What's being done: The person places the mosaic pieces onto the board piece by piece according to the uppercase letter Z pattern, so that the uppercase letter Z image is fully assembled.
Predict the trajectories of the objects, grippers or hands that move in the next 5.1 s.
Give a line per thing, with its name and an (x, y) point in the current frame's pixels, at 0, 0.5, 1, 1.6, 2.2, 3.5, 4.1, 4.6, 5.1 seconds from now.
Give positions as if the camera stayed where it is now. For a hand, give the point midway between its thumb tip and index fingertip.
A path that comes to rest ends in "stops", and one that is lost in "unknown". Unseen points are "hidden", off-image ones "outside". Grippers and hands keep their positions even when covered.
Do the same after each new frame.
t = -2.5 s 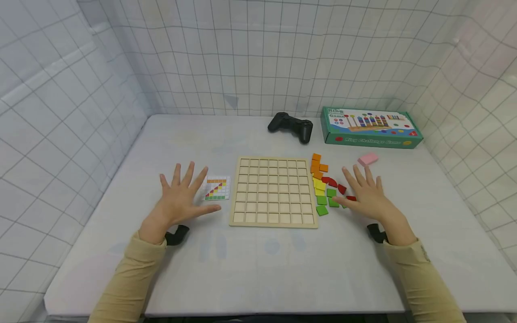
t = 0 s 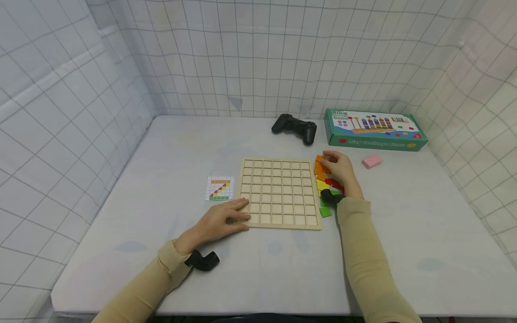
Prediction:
orange square tile: (320, 159) (320, 158) (323, 157) (319, 154) (292, 156) (258, 171) stops
right hand: (313, 156) (313, 157) (314, 156) (313, 151) (286, 152) (251, 167) (268, 156) (297, 146) (313, 149)

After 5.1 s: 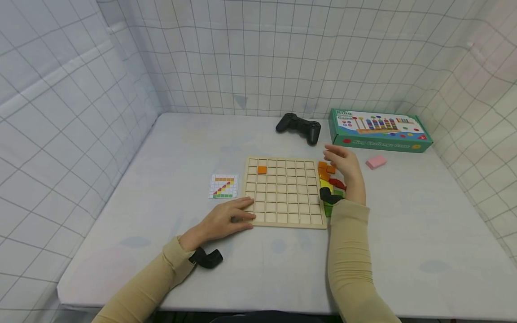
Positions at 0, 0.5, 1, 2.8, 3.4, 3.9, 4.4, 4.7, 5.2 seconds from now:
orange square tile: (322, 165) (322, 165) (322, 165) (322, 164) (323, 163) (323, 161) (302, 154) (281, 161) (272, 169)
right hand: (317, 148) (320, 153) (320, 158) (314, 162) (314, 162) (313, 162) (296, 153) (276, 159) (265, 165)

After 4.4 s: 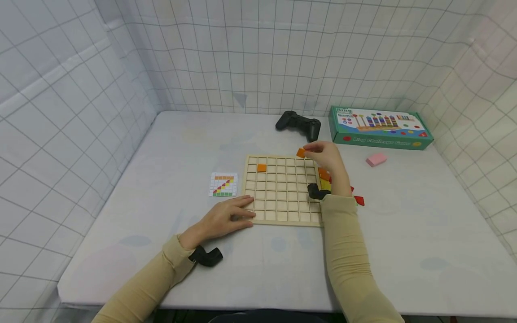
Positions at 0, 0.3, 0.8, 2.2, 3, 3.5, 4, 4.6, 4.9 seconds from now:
orange square tile: (301, 153) (281, 160) (272, 167) stops
right hand: (296, 151) (276, 157) (265, 164) (307, 138) (323, 144) (324, 152) (323, 156) (323, 160) (322, 162)

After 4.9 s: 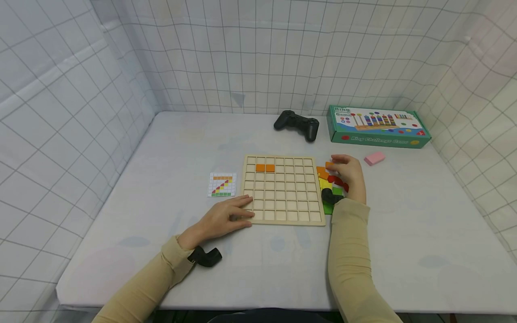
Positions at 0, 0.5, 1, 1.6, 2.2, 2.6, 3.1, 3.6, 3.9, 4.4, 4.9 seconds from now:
orange square tile: (330, 165) (330, 165) (331, 162) (308, 148) (283, 162) (280, 167) stops
right hand: (321, 161) (321, 163) (320, 162) (303, 145) (276, 158) (274, 162) (277, 160) (297, 151) (304, 151) (311, 155) (314, 160)

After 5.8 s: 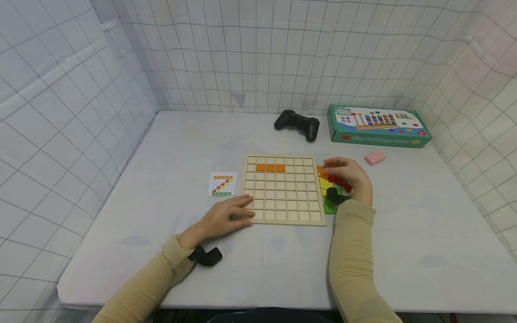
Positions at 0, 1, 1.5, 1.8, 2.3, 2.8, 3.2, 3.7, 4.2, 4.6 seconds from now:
orange square tile: (324, 175) (324, 174) (325, 173) (325, 168) (303, 162) (291, 166) stops
right hand: (316, 166) (315, 171) (317, 172) (316, 169) (296, 158) (285, 163) (284, 163) (299, 152) (311, 151) (314, 153)

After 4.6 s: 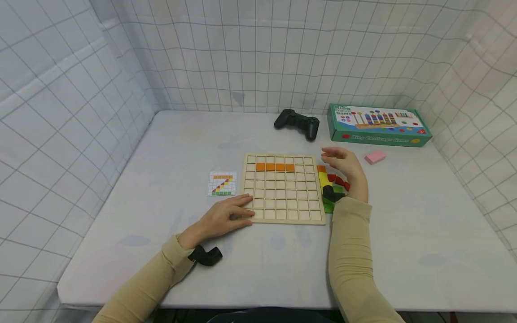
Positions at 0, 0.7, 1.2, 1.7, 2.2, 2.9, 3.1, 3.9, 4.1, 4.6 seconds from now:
orange square tile: (321, 169) (321, 169) (321, 169) (321, 169) (323, 168) (321, 160) (312, 161) (300, 167) stops
right hand: (314, 153) (315, 159) (314, 164) (313, 167) (313, 167) (315, 157) (307, 156) (294, 163) (294, 163) (302, 150)

